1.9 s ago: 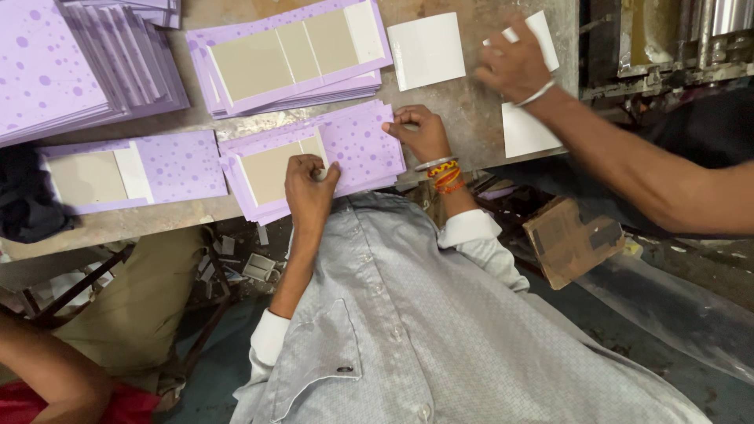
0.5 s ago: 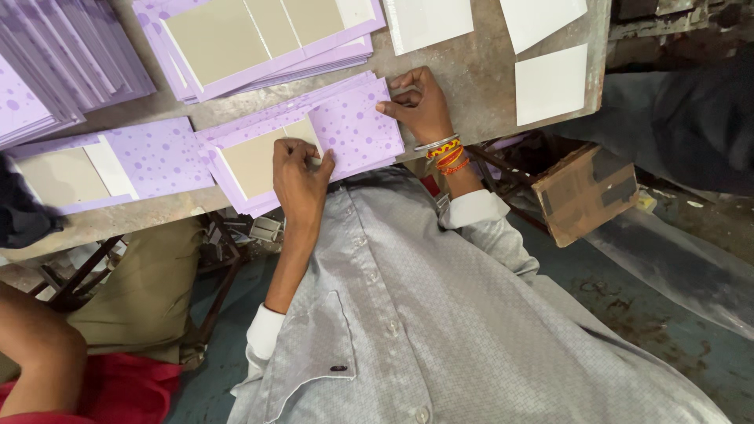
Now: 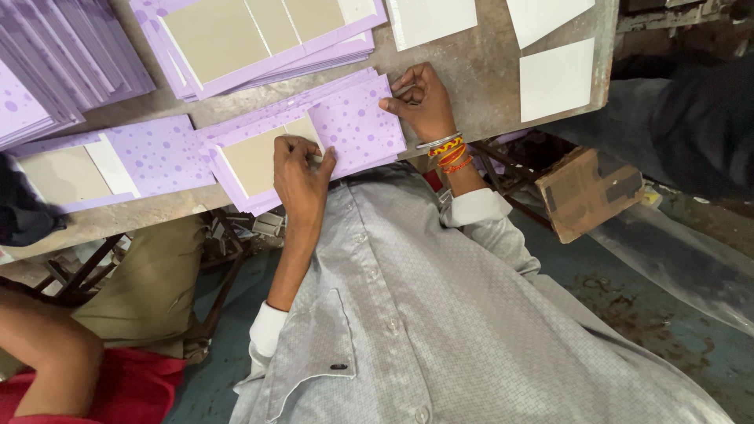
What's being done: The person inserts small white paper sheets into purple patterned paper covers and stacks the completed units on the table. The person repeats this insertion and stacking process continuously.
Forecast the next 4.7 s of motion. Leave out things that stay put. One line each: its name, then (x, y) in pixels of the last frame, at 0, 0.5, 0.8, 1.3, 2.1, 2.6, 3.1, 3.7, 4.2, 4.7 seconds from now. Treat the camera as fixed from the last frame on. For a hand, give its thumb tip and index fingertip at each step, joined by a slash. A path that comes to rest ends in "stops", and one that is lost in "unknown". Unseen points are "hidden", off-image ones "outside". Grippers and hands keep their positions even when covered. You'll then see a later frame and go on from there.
purple dotted paper sheet with white back: (357, 127) (360, 124) (363, 122) (366, 122) (379, 133) (372, 137) (390, 159) (390, 159) hidden hidden
purple cover with grey panels: (265, 26) (265, 26) (265, 26) (265, 26) (265, 26) (265, 26) (265, 26) (331, 98) (350, 148) (366, 138)
left hand: (332, 153)/(317, 155) (333, 152)/(318, 155) (334, 152)/(319, 155) (336, 152)/(320, 156) (341, 154)/(303, 141) (341, 154)/(302, 138) (320, 151)/(303, 135) (255, 147)/(195, 123) (297, 195)/(234, 162) (292, 158)/(241, 128)
right hand: (383, 102)/(404, 82) (383, 102)/(403, 82) (387, 104)/(406, 82) (400, 145)/(406, 98) (387, 84)/(408, 50) (399, 125)/(414, 83) (401, 46)/(424, 7) (437, 100)/(459, 54) (464, 113)/(484, 73) (589, 24)/outside

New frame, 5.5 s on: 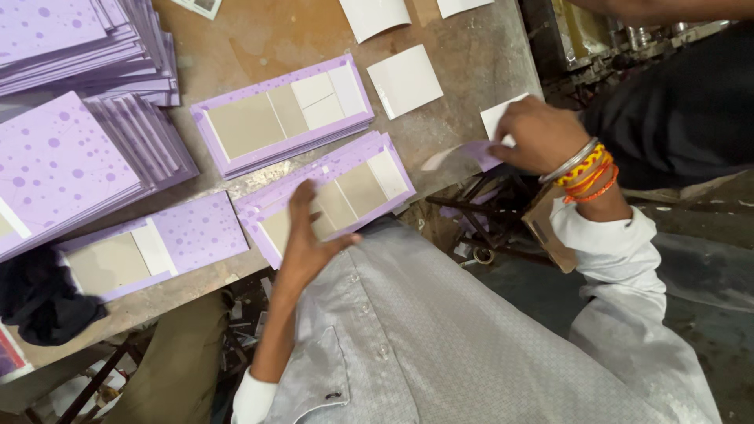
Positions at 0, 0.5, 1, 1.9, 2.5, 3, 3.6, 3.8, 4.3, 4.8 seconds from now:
purple dotted paper sheet with white back: (462, 157) (401, 206) (371, 175) (359, 183) stops
left hand: (357, 238)/(309, 180) (386, 224)/(376, 200) (362, 197)/(354, 188) (337, 205)/(323, 202) (336, 204)/(323, 202) (335, 204)/(323, 203) (338, 203)/(319, 198) (340, 204)/(312, 188) stops
right hand: (494, 153)/(507, 141) (429, 201)/(434, 177) (415, 181)/(422, 175) (389, 188)/(405, 172) (390, 187)/(404, 166) (389, 186)/(402, 165) (392, 174)/(404, 155) (379, 155)/(394, 130) (369, 150)/(382, 127) (421, 198)/(427, 171)

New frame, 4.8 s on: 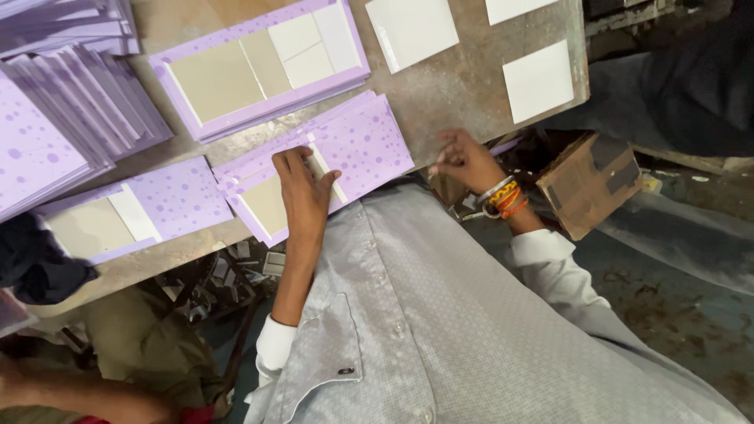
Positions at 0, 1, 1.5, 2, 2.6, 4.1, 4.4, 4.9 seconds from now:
purple cover with grey and white panels: (262, 67) (264, 44) (325, 165) (331, 166) (275, 204) stops
purple dotted paper sheet with white back: (412, 31) (412, 31) (412, 31) (412, 31) (431, 94) (364, 153) stops
left hand: (339, 175)/(308, 153) (263, 165)/(237, 160) (265, 198)/(198, 172) (271, 198)/(207, 180) (322, 181)/(274, 151) (344, 182)/(331, 187) stops
right hand: (432, 165)/(440, 135) (359, 17)/outside (413, 132)/(429, 88) (467, 65)/(453, 23) (444, 106)/(446, 91) (385, 135)/(402, 127) (383, 136)/(405, 126) (378, 135)/(401, 114)

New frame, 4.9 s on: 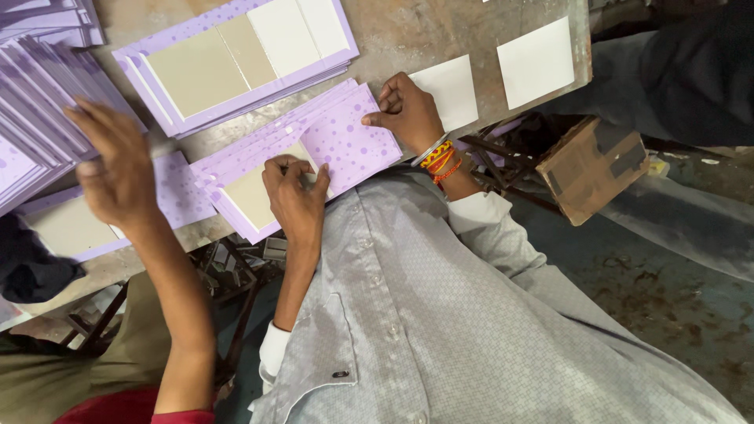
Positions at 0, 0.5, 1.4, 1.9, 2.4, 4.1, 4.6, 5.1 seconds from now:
purple cover with grey and white panels: (242, 57) (242, 57) (242, 57) (242, 57) (242, 57) (318, 164) (318, 166) (255, 206)
left hand: (327, 170)/(311, 174) (327, 171)/(311, 174) (327, 169)/(311, 171) (331, 167)/(281, 146) (330, 167)/(282, 144) (256, 198)/(181, 185) (247, 180)/(186, 169) (286, 174)/(236, 148)
right hand: (363, 121)/(386, 98) (365, 121)/(387, 98) (388, 145)/(392, 110) (370, 99)/(380, 74) (372, 107)/(381, 77) (402, 137)/(420, 89) unknown

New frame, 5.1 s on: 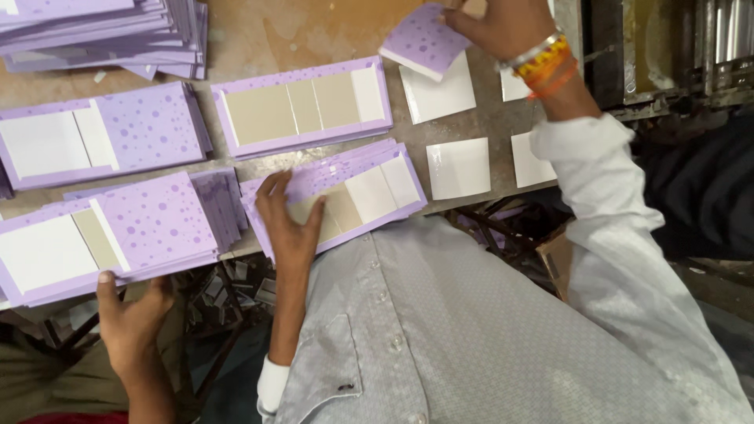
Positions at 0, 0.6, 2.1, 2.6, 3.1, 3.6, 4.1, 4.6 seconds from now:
purple dotted paper sheet with white back: (470, 85) (398, 189) (380, 186) stops
left hand: (326, 201)/(291, 171) (359, 204)/(361, 198) (353, 205)/(339, 207) (354, 205)/(338, 205) (354, 204)/(337, 206) (354, 204)/(336, 207) (361, 206)/(326, 190) (362, 207)/(317, 179)

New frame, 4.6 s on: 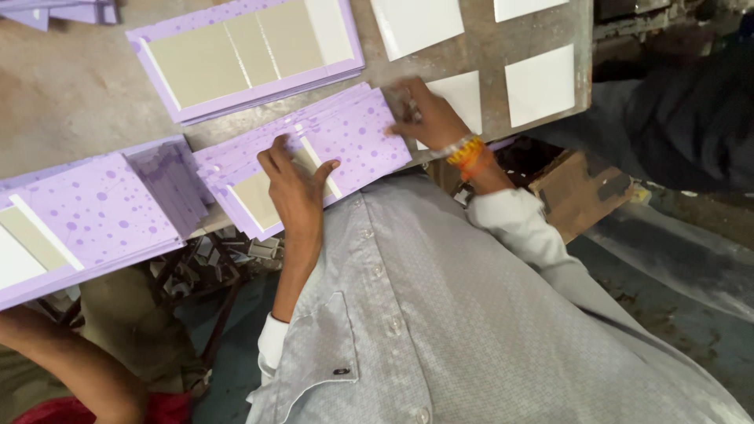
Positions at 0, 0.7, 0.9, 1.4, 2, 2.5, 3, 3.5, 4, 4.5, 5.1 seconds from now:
purple dotted paper sheet with white back: (356, 143) (358, 143) (360, 146) (364, 153) (374, 135) (374, 135) (374, 135) hidden hidden hidden hidden
purple cover with grey panels: (247, 49) (247, 49) (247, 49) (247, 49) (247, 49) (286, 13) (281, 5) (341, 138) (340, 131) (318, 137) (227, 215)
purple dotted paper sheet with white back: hidden hidden hidden hidden hidden outside outside outside outside outside (395, 138)
left hand: (339, 163)/(284, 135) (341, 164)/(288, 132) (341, 165)/(288, 131) (331, 165)/(288, 124) (272, 138)/(230, 109) (235, 89)/(164, 62) (234, 86)/(170, 61) (278, 189)/(203, 153) (278, 177)/(219, 152) (286, 165)/(243, 144) (366, 174)/(348, 133)
right hand: (388, 132)/(399, 88) (380, 91)/(390, 71) (388, 89)/(394, 70) (404, 138)/(415, 114) (392, 68)/(413, 34) (369, 19)/outside (373, 16)/outside (408, 139)/(437, 84) outside outside (427, 131)/(433, 111)

